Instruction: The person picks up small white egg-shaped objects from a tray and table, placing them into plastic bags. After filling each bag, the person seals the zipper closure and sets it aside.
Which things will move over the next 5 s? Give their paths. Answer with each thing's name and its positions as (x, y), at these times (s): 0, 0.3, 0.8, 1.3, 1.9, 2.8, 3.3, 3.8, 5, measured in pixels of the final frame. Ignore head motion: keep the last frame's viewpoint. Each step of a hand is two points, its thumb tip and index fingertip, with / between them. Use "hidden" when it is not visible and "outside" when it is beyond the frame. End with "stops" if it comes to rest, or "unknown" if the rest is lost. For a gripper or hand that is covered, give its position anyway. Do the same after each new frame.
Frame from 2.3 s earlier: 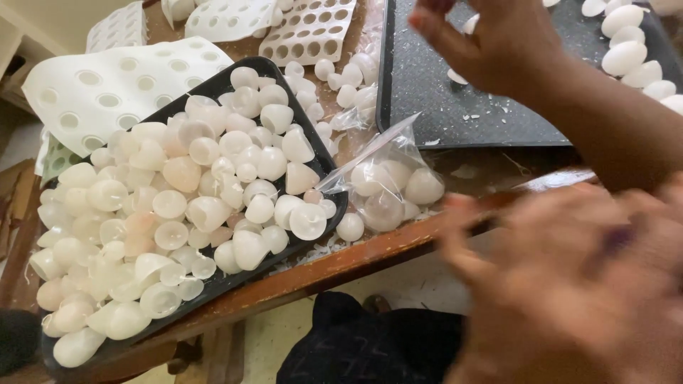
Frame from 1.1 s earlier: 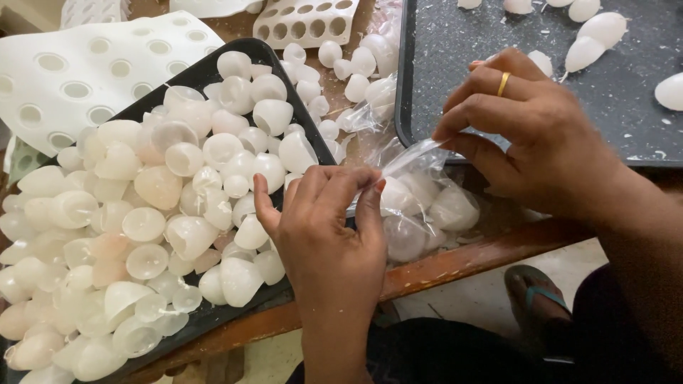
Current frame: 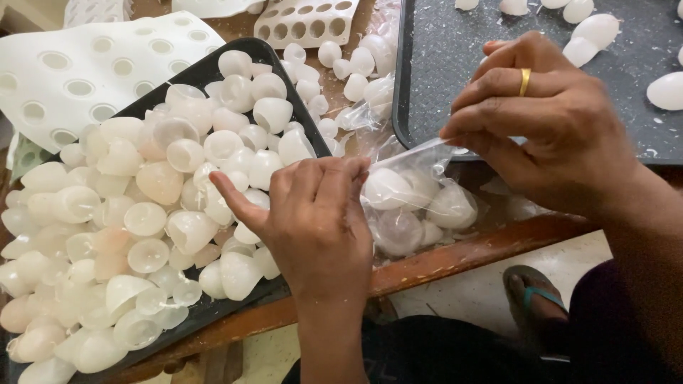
clear zip bag of large white egg shapes: (416, 198) (415, 197) (416, 192) (413, 194) (428, 197) (447, 117) (618, 64) outside hidden
clear zip bag for small white pieces: hidden hidden hidden hidden hidden hidden hidden (391, 159) (399, 194)
left hand: (361, 173)/(364, 167) (337, 182)/(349, 166) (333, 185)/(337, 185) (332, 188)/(324, 167) (369, 194)/(372, 187) (442, 179)/(408, 140) (438, 175)/(402, 144) (358, 173)/(341, 153) (379, 202)/(338, 156)
right hand: (447, 140)/(453, 140) (445, 137)/(453, 135) (465, 122)/(475, 127) (460, 127)/(474, 128) (456, 156)/(452, 158) (461, 209)/(432, 121) unknown

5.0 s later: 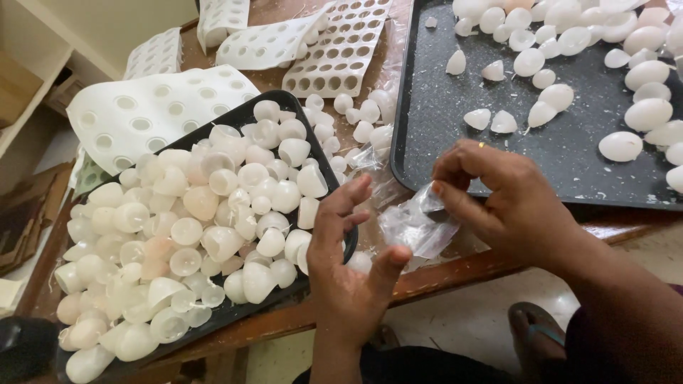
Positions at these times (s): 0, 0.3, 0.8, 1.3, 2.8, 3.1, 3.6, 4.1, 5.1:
clear zip bag for small white pieces: (416, 224) (401, 194) (395, 192) (353, 221) (410, 204) (408, 204) (427, 249) (427, 240) (463, 212)
empty clear zip bag: hidden hidden hidden (373, 152) (378, 136) (405, 197) (458, 318) (463, 319) hidden
left hand: (400, 229)/(364, 188) (427, 230)/(336, 180) (390, 227)/(345, 210) (306, 233)/(272, 219) (382, 236)/(372, 248) (392, 258)/(381, 264) (354, 235)/(335, 214) (361, 238)/(335, 216) (462, 274)/(426, 229)
right hand: (434, 197)/(443, 190) (446, 168)/(445, 177) (452, 166)/(449, 170) (452, 170)/(458, 166) (434, 216)/(438, 216) (450, 180)/(451, 173) (462, 241)/(438, 221) (472, 165)/(460, 165) (479, 130)/(471, 141)

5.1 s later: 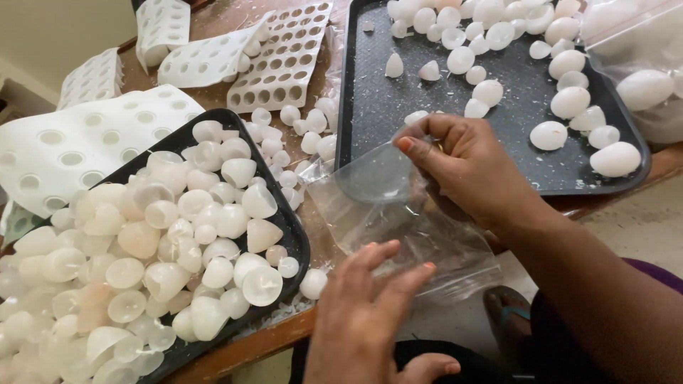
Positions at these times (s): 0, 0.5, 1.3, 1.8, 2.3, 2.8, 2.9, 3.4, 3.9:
clear zip bag for small white pieces: (400, 224) (333, 223) (350, 213) (335, 188) (362, 222) (353, 224) (355, 222) (350, 217) (341, 224)
white half-egg piece: (616, 159) (616, 159) (538, 169) (378, 220) (364, 216) (365, 239) (365, 237) (361, 237) (349, 244)
white rounded dome piece: (488, 93) (488, 93) (488, 93) (488, 93) (488, 93) (488, 93) (488, 93) (521, 132) (518, 136)
left hand: (399, 291)/(359, 249) (335, 271)/(329, 256) (359, 241)/(350, 234) (374, 238)/(363, 197) (353, 241)/(344, 188) (345, 233)/(329, 177) (343, 231)/(332, 180) (341, 226)/(330, 186) (320, 224)/(311, 184)
right hand: (408, 138)/(403, 149) (577, 111)/(582, 78) (524, 186)/(528, 158) (404, 251)/(372, 213) (378, 228)/(373, 193) (548, 73)/(539, 53) (540, 90)/(519, 59) (508, 132)/(508, 99) (516, 155)/(512, 124)

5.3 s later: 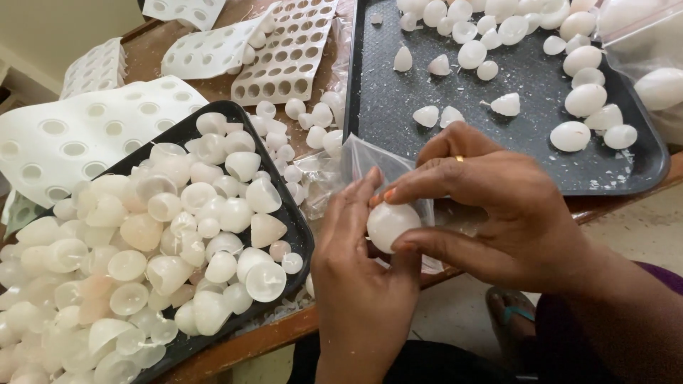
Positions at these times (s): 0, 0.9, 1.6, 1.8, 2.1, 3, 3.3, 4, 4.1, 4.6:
clear zip bag for small white pieces: (384, 187) (254, 198) (266, 205) (290, 197) (367, 196) (321, 205) (277, 220) (317, 217) (325, 215) (388, 210)
white ball-shaped piece: (311, 285) (311, 285) (333, 261) (352, 231) (378, 198) hidden hidden hidden hidden hidden
white egg-shaped piece: (570, 135) (570, 135) (570, 135) (570, 135) (570, 135) (570, 135) (570, 135) (555, 137) (541, 146) (465, 158)
left hand: (419, 228)/(372, 167) (260, 220)/(216, 170) (257, 218)/(226, 170) (290, 216)/(264, 169) (369, 220)/(348, 162) (295, 221)/(258, 169) (246, 232)/(226, 178) (283, 232)/(279, 180) (306, 233)/(298, 181) (388, 232)/(369, 168)
right hand: (413, 255)/(396, 201) (325, 359)/(303, 306) (345, 283)/(349, 265) (373, 268)/(367, 229) (406, 211)/(425, 162) (605, 52)/(624, 22) (555, 82)/(575, 52) (547, 147)/(561, 115) (534, 157)/(546, 123) (485, 178)/(476, 134)

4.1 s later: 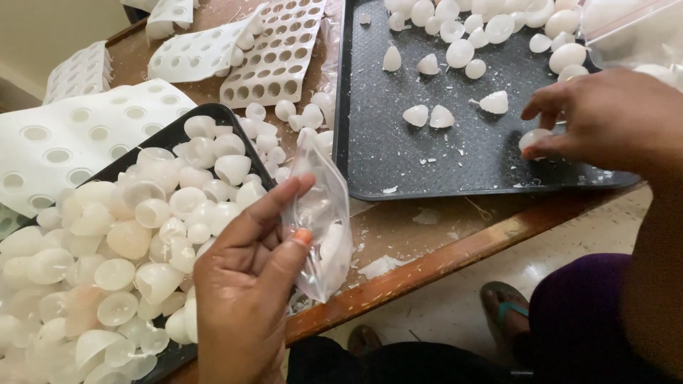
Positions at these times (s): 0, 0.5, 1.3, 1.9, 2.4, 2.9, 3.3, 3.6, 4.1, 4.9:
clear zip bag for small white pieces: (318, 219) (383, 212) (297, 216) (305, 210) (317, 209) (315, 205) (317, 210) (306, 206) (265, 244) (316, 222)
white egg-shaped piece: (536, 143) (460, 157) hidden hidden hidden hidden hidden hidden hidden hidden
white round piece with wick: (459, 53) (459, 53) (459, 53) (459, 53) (461, 55) (371, 97) (304, 171) hidden hidden hidden
left hand: (298, 238)/(289, 184) (383, 235)/(363, 169) (275, 232)/(251, 175) (281, 224)/(250, 175) (296, 223)/(266, 170) (299, 220)/(271, 166) (311, 223)/(281, 163) (282, 227)/(252, 171) (198, 255)/(184, 216) (275, 235)/(271, 203)
right hand: (528, 154)/(539, 119) (482, 177)/(472, 132) (401, 192)/(403, 170) (520, 49)/(525, 47) (458, 60)/(459, 37) (392, 114)/(384, 78) (308, 206)/(316, 174) (395, 177)/(388, 156) (458, 126)/(464, 114) (586, 31)/(581, 19)

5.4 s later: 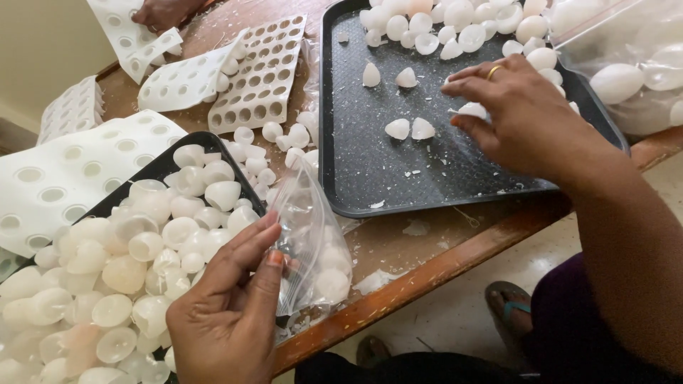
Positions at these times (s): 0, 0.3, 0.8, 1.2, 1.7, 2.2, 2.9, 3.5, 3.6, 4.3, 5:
clear zip bag for small white pieces: (309, 247) (323, 241) (324, 241) (336, 241) (330, 256) (325, 240) (330, 259) (344, 245) (347, 245) (350, 260) (360, 266)
white cup-shaped piece: (426, 44) (426, 44) (426, 44) (420, 42) (328, 213) hidden hidden hidden hidden hidden hidden
left hand: (276, 257)/(278, 229) (292, 253)/(294, 222) (294, 255)/(297, 225) (311, 251)/(317, 225) (309, 253)/(307, 217) (301, 260)/(294, 217) (280, 267)/(261, 219) (274, 239)/(250, 212) (275, 237)/(252, 209) (310, 255)/(290, 225) (332, 257)/(330, 249)
right hand: (454, 125)/(451, 90) (413, 164)/(382, 129) (452, 85)/(439, 55) (435, 59)/(415, 39) (358, 213)/(334, 177) (359, 251)/(339, 207) (385, 226)/(385, 216) (394, 189)/(393, 180) (393, 195)/(392, 186) (378, 215)/(370, 212) (369, 237)/(366, 233)

